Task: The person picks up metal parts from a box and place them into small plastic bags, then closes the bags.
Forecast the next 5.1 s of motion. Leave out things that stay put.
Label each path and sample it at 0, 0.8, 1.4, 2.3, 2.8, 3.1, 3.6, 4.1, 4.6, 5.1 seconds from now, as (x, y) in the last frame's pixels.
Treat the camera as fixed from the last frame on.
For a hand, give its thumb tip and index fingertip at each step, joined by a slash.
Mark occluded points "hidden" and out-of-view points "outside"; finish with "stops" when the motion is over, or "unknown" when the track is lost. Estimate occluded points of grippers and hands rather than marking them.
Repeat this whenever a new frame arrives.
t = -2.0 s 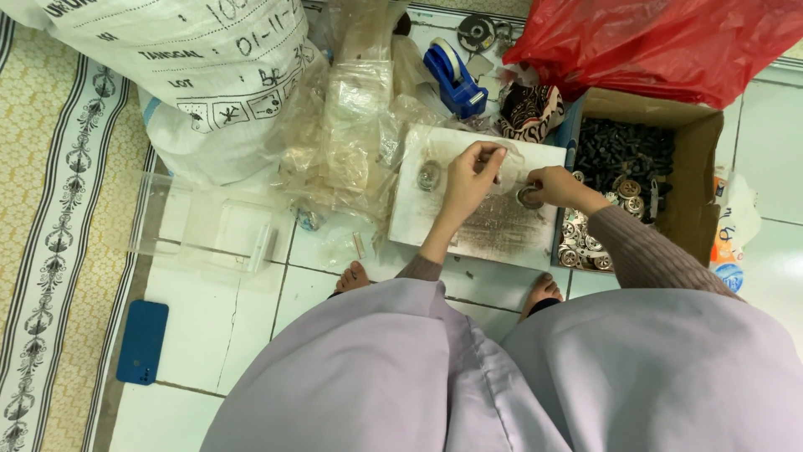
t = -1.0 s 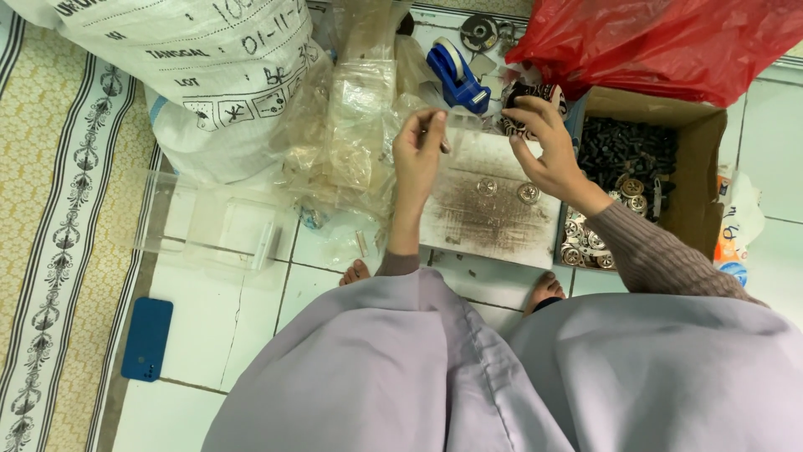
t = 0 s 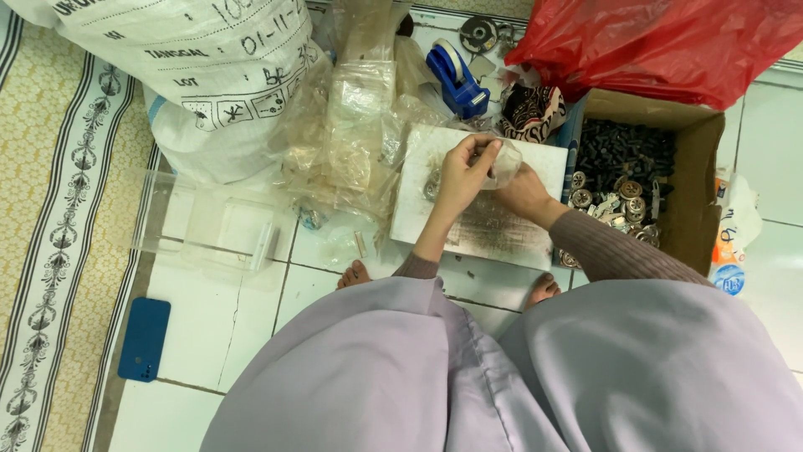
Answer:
clear plastic bag: (494, 163) (475, 142) (481, 159) (476, 158) (462, 138) (447, 127) (492, 155) (485, 151) (468, 138) (477, 143)
round metal part: hidden hidden (526, 192) (499, 152) hidden hidden hidden hidden hidden hidden
round metal part: hidden hidden hidden (529, 192) (529, 192) (528, 192) (527, 176) (490, 147) hidden hidden
left hand: (496, 142)/(499, 141) (463, 124)/(468, 123) (500, 140)/(501, 139) (489, 139)/(493, 139) (461, 126)/(464, 120) (423, 110)/(429, 106) (490, 133)/(495, 132) (485, 132)/(487, 129) (456, 119)/(461, 117) (471, 124)/(476, 123)
right hand: (494, 180)/(495, 179) (490, 145)/(480, 131) (528, 203)/(522, 179) (495, 161)/(499, 149) (521, 111)/(527, 99) (524, 207)/(522, 188) (533, 178)/(531, 172) (506, 145)/(493, 145) (519, 143)/(507, 120) (528, 213)/(523, 190)

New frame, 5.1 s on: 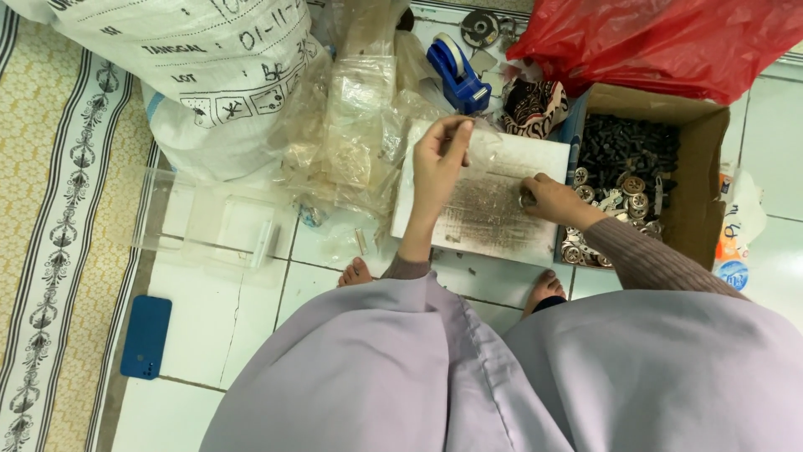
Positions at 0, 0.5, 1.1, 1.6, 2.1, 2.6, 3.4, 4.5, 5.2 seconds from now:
clear plastic bag: (474, 144) (485, 170) (483, 145) (506, 134) (530, 84) (514, 66) (488, 77) (518, 118) (520, 100)
round metal part: (527, 198) (553, 148) hidden hidden hidden hidden hidden hidden hidden
left hand: (469, 126)/(473, 124) (512, 153)/(514, 152) (473, 125)/(479, 122) (491, 134)/(498, 123) (489, 143)/(492, 135) (484, 137)/(479, 135) (489, 141)/(493, 134) (504, 163)/(489, 129) (483, 130)/(486, 123)
right hand: (528, 214)/(523, 190) (558, 143)/(550, 135) (514, 148)/(508, 127) (488, 184)/(481, 178) (532, 124)/(505, 126) (544, 95)/(521, 92) (502, 146)/(495, 142) (510, 144)/(509, 140) (514, 129)/(503, 138)

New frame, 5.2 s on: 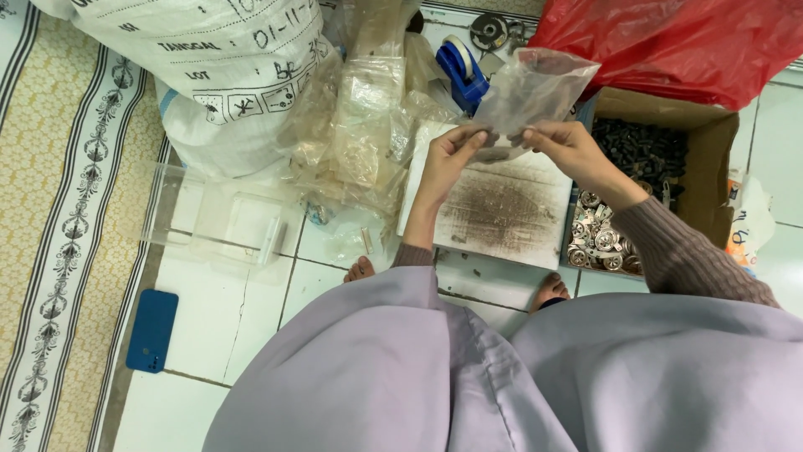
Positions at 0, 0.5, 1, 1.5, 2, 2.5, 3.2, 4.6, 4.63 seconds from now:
clear plastic bag: (527, 103) (501, 134) (500, 140) (499, 140) (495, 157) (501, 166) (499, 169) (526, 167) (526, 167)
left hand: (489, 132)/(493, 125) (488, 135)/(490, 126) (482, 130)/(483, 126) (484, 142)/(481, 129) (478, 151)/(480, 146) (475, 165)/(483, 159) (490, 162)/(484, 158) (508, 168)/(501, 172) (508, 167)/(502, 167)
right hand: (521, 132)/(509, 141) (521, 138)/(508, 133) (527, 126)/(514, 126) (528, 126)/(518, 124) (533, 143)/(518, 141) (531, 151)/(525, 152) (533, 135)/(528, 137) (564, 135)/(561, 127) (564, 136)/(561, 128)

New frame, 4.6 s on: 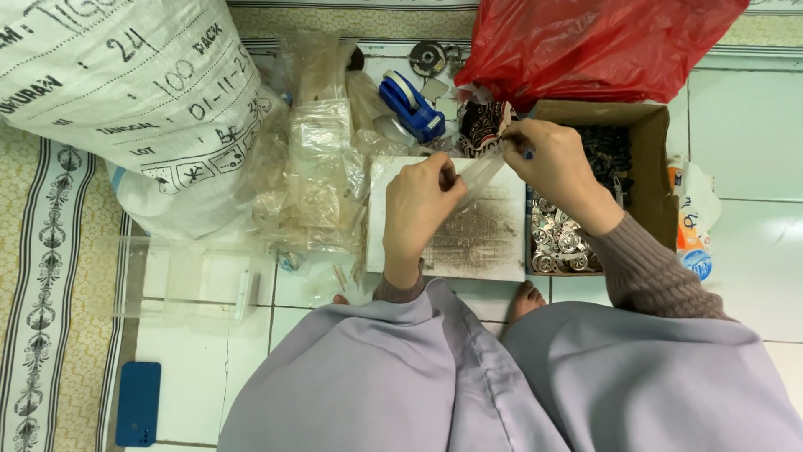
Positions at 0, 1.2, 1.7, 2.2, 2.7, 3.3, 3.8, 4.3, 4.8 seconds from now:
clear plastic bag: (477, 178) (475, 165) (479, 171) (486, 176) (492, 175) (492, 158) (483, 159) (498, 149) (516, 101)
left hand: (458, 182)/(453, 182) (461, 186)/(465, 183) (467, 192)/(470, 189) (464, 189)/(467, 185) (470, 183)/(473, 180) (470, 162)/(475, 154) (466, 152)/(473, 144) (489, 178)/(494, 156) (475, 146)/(491, 145)
right hand: (509, 142)/(505, 135) (493, 143)/(498, 139) (496, 159)/(500, 147) (517, 153)/(515, 146) (527, 151)/(520, 148) (544, 116)/(530, 100) (504, 138)/(494, 130) (543, 127)/(529, 123) (574, 117)/(534, 75)

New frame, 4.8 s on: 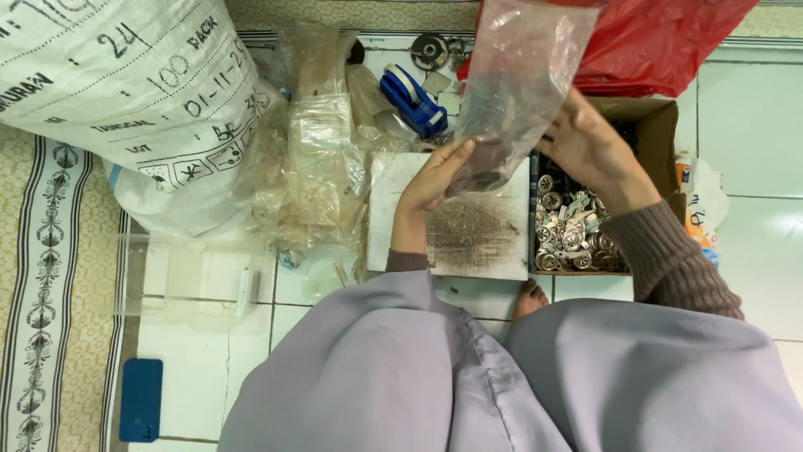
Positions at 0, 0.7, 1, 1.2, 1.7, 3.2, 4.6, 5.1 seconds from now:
clear plastic bag: (514, 98) (497, 100) (501, 117) (499, 143) (498, 128) (443, 146) (440, 172) (440, 171)
left hand: (473, 144)/(489, 142) (491, 167)/(485, 130) (483, 156)/(476, 121) (489, 164)/(489, 143) (486, 164)/(490, 152) (428, 177)/(426, 170) (417, 165)/(412, 164) (413, 162)/(420, 160)
right hand: (574, 116)/(533, 71) (504, 159)/(500, 179) (496, 153)/(486, 148) (499, 161)/(489, 146) (511, 163)/(496, 149) (460, 179)/(446, 174) (466, 160)/(465, 150) (470, 146)/(458, 144)

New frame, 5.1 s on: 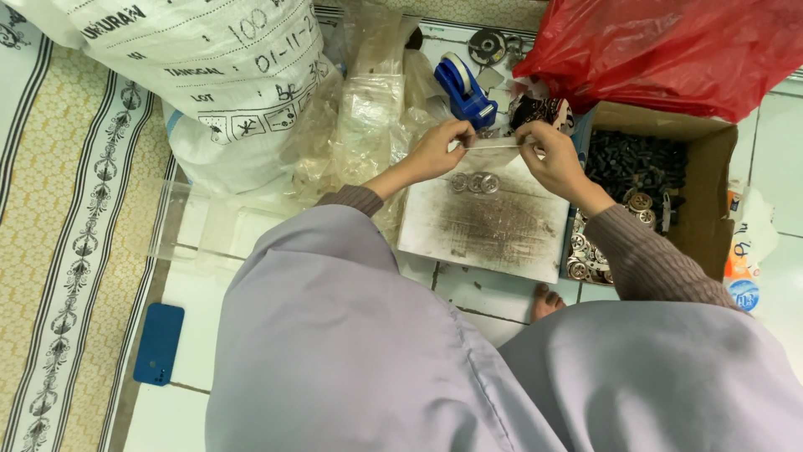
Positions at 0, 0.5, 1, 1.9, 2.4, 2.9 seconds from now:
left hand: (463, 149)/(472, 147) (477, 166)/(482, 161) (469, 161)/(473, 158) (462, 157)/(471, 156) (471, 158)/(473, 140) (479, 149)/(480, 138)
right hand: (524, 139)/(513, 135) (516, 173)/(512, 165) (514, 159)/(510, 149) (513, 160)/(505, 156) (512, 162)/(513, 138) (507, 152)/(507, 145)

